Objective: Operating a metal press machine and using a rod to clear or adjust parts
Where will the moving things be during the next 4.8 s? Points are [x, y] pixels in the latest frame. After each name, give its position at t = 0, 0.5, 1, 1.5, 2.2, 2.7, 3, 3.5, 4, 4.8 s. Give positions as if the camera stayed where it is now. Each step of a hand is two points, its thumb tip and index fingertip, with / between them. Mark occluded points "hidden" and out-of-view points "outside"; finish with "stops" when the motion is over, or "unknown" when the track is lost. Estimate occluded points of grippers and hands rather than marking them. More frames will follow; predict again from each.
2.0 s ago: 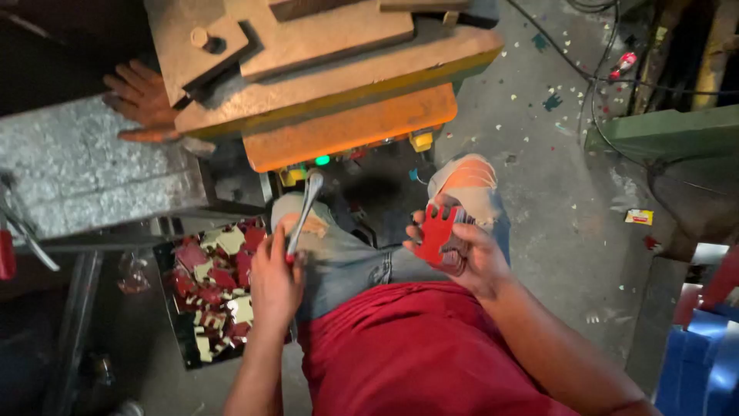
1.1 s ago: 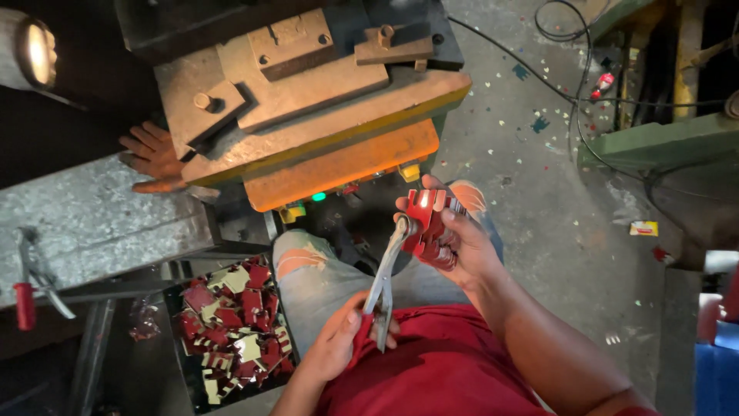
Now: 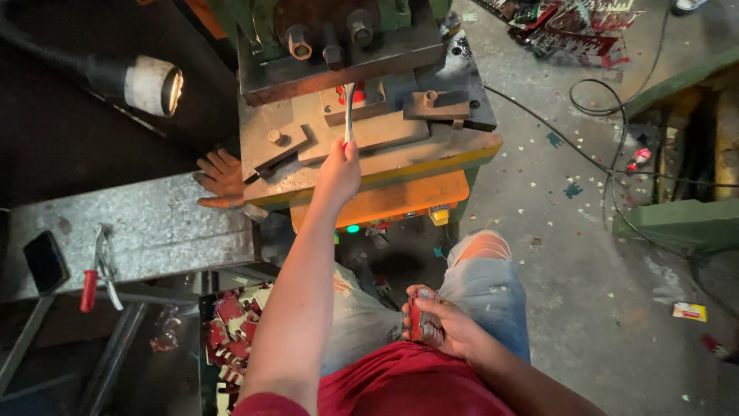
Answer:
metal pickup tongs with red handle: [349, 119] [344, 117] [325, 202] [344, 285] [341, 132] [335, 114] [309, 209] outside [371, 302] [329, 121]
stack of red metal plates: [424, 318] [418, 314] [428, 308] [427, 311] [431, 302] [433, 300] [449, 297] [423, 270] [423, 265] [447, 295]
red notched metal plate: [351, 94] [344, 91] [358, 86] [358, 86] [352, 87] [348, 88] [310, 164] hidden hidden hidden
red notched metal plate: hidden hidden hidden hidden hidden hidden hidden hidden [384, 242] [354, 92]
left hand: [350, 145]/[355, 152] [349, 143]/[351, 148] [341, 206]/[323, 189] [336, 321]/[323, 302] [336, 153]/[325, 133] [327, 140]/[321, 139] [302, 251]/[304, 236] outside [359, 351]/[359, 320] [321, 143]/[321, 143]
right hand: [420, 301]/[412, 291] [416, 297]/[406, 288] [439, 300]/[422, 280] [440, 299]/[420, 281] [442, 287]/[424, 273] [445, 286]/[428, 273] [468, 293]/[445, 268] [437, 265]/[415, 243] [438, 257]/[416, 229] [444, 286]/[434, 269]

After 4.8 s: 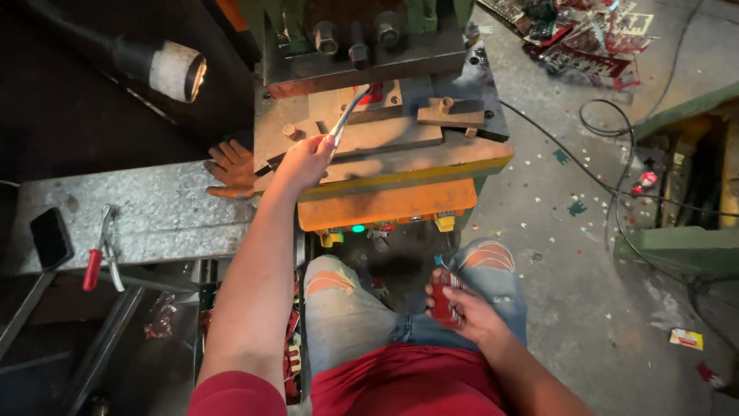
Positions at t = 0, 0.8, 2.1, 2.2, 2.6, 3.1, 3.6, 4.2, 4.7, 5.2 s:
metal pickup tongs with red handle: [344, 119] [355, 225] [360, 108] [347, 108] [334, 113] [233, 322] [341, 304] [381, 297] [342, 120] [354, 113]
stack of red metal plates: [447, 299] [471, 281] [434, 294] [434, 293] [436, 293] [438, 282] [423, 264] [440, 270] [427, 306] [428, 296]
red notched metal plate: [369, 94] [358, 83] hidden hidden [353, 84] [215, 279] hidden hidden hidden hidden
red notched metal plate: hidden hidden hidden hidden hidden hidden hidden [414, 248] [369, 90] [377, 88]
left hand: [334, 140]/[333, 140] [356, 257]/[351, 236] [344, 138]/[339, 119] [336, 135]/[331, 118] [322, 140]/[323, 135] [246, 350]/[238, 342] [330, 349]/[329, 321] [360, 338]/[368, 319] [332, 147]/[335, 145] [348, 138]/[350, 145]
right hand: [444, 290]/[436, 273] [495, 274]/[470, 243] [446, 279]/[427, 265] [446, 277]/[426, 264] [450, 277]/[432, 262] [456, 269]/[434, 253] [442, 257]/[422, 233] [453, 259]/[439, 235] [423, 298]/[414, 279] [424, 289]/[419, 272]

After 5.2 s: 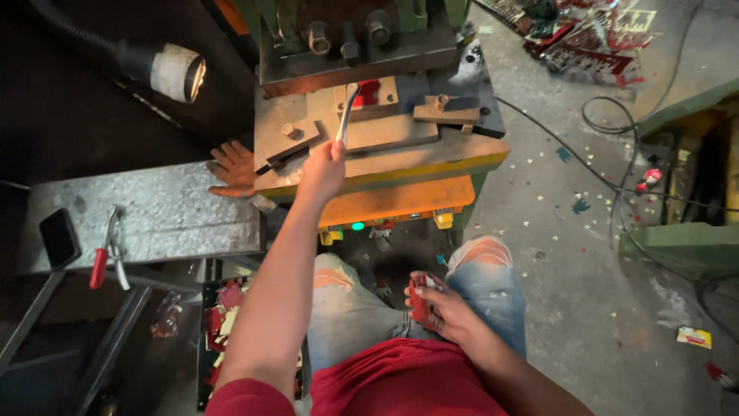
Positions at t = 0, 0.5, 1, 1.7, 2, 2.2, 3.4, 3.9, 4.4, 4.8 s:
metal pickup tongs with red handle: [344, 119] [329, 115] [350, 238] [356, 133] [351, 109] [355, 109] [266, 248] [233, 341] [229, 341] [235, 331]
stack of red metal plates: [424, 300] [423, 295] [432, 293] [418, 300] [419, 302] [417, 300] [421, 292] [415, 275] [415, 265] [412, 263]
red notched metal plate: [366, 94] [354, 90] [354, 90] hidden hidden hidden [265, 209] [222, 319] [249, 318] [249, 318]
left hand: [338, 145]/[342, 151] [331, 136]/[335, 137] [357, 270]/[348, 248] [347, 168]/[342, 148] [342, 145]/[337, 122] [341, 141]/[338, 123] [260, 281]/[264, 269] [238, 370]/[234, 361] [238, 368]/[234, 359] [246, 361]/[242, 352]
right hand: [419, 293]/[415, 277] [418, 283]/[416, 269] [450, 283]/[427, 259] [428, 284]/[408, 269] [429, 286]/[409, 270] [428, 287]/[409, 271] [436, 279]/[414, 264] [432, 260]/[407, 244] [436, 250]/[409, 232] [433, 250]/[408, 233]

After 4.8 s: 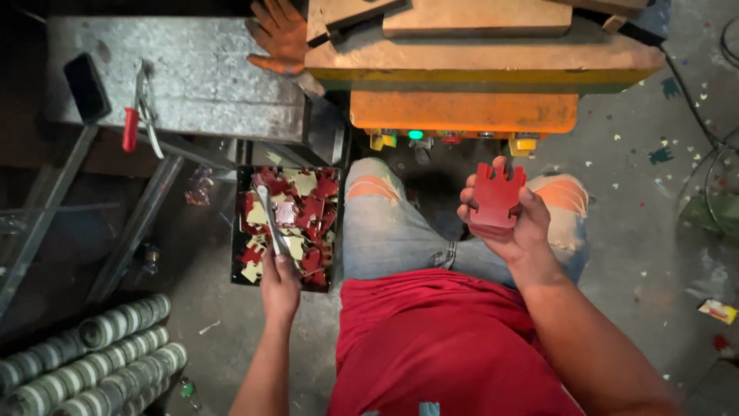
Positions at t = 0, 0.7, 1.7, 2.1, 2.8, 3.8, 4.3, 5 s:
metal pickup tongs with red handle: [273, 225] [437, 248] outside outside [446, 147] outside outside outside
stack of red metal plates: [494, 201] [492, 215] [474, 239] [478, 236] [477, 233] [475, 245] [489, 231] [492, 227]
red notched metal plate: hidden [487, 198] outside outside outside hidden hidden outside
left hand: [282, 258]/[278, 246] [406, 291]/[414, 258] outside [435, 0]/outside [433, 178]/[439, 162] [458, 39]/[456, 7] outside [430, 1]/outside
right hand: [531, 193]/[498, 163] [516, 205]/[495, 171] [461, 252]/[456, 228] [466, 247]/[461, 223] [457, 231]/[461, 210] [457, 254]/[458, 220] [485, 217]/[484, 198] [497, 217]/[491, 198]

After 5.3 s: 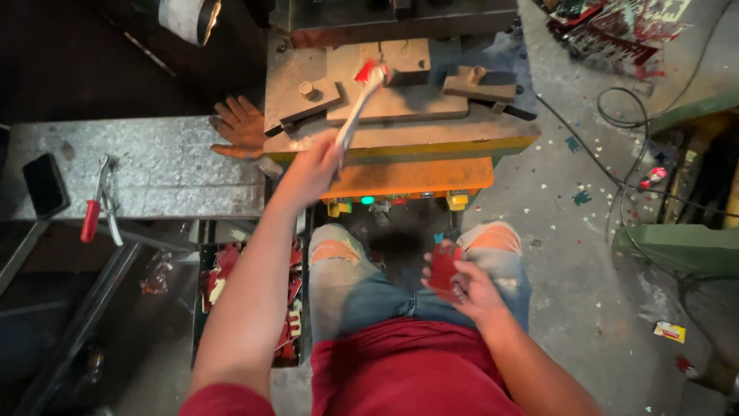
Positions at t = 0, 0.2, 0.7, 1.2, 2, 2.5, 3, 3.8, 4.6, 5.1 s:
metal pickup tongs with red handle: [356, 113] [309, 201] [186, 382] [318, 310] [380, 74] [387, 75] [385, 74] [394, 210] [387, 187] [392, 86]
stack of red metal plates: [446, 272] [456, 273] [432, 262] [428, 256] [437, 290] [440, 287] [443, 288] [435, 285] [442, 287] [442, 289]
red notched metal plate: [372, 73] [348, 162] [170, 338] hidden hidden hidden hidden hidden hidden hidden
left hand: [340, 148]/[348, 145] [296, 229]/[300, 218] [201, 415]/[194, 402] [305, 357]/[304, 329] [374, 100]/[370, 102] [375, 103]/[375, 105] [381, 91]/[379, 99] [391, 244]/[388, 223] [380, 217]/[381, 199] [372, 123]/[364, 99]
right hand: [458, 262]/[445, 244] [476, 266]/[455, 241] [449, 259]/[427, 237] [447, 255]/[427, 226] [426, 285]/[427, 264] [426, 280]/[426, 262] [428, 279]/[428, 261] [417, 278]/[419, 262] [422, 285]/[423, 266] [424, 285]/[425, 267]

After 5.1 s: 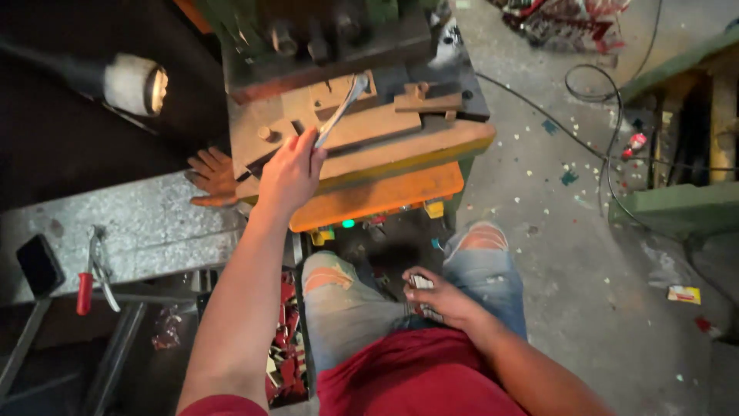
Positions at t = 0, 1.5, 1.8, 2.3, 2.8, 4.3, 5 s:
metal pickup tongs with red handle: [337, 114] [337, 103] [321, 110] [316, 142] outside [341, 98] [371, 217]
stack of red metal plates: [423, 296] [424, 294] [423, 294] [425, 294] [418, 280] [447, 308] [439, 297]
red notched metal plate: hidden [335, 75] [337, 85] [340, 101] [258, 399] hidden hidden
left hand: [324, 152]/[313, 130] [325, 140]/[318, 122] [311, 142]/[305, 128] [309, 178]/[314, 169] outside [332, 122]/[332, 140] [376, 252]/[371, 232]
right hand: [404, 295]/[404, 276] [403, 293]/[404, 273] [403, 291]/[404, 273] [413, 290]/[411, 287] [433, 270]/[410, 254] [440, 326]/[432, 286] [435, 317]/[425, 275]

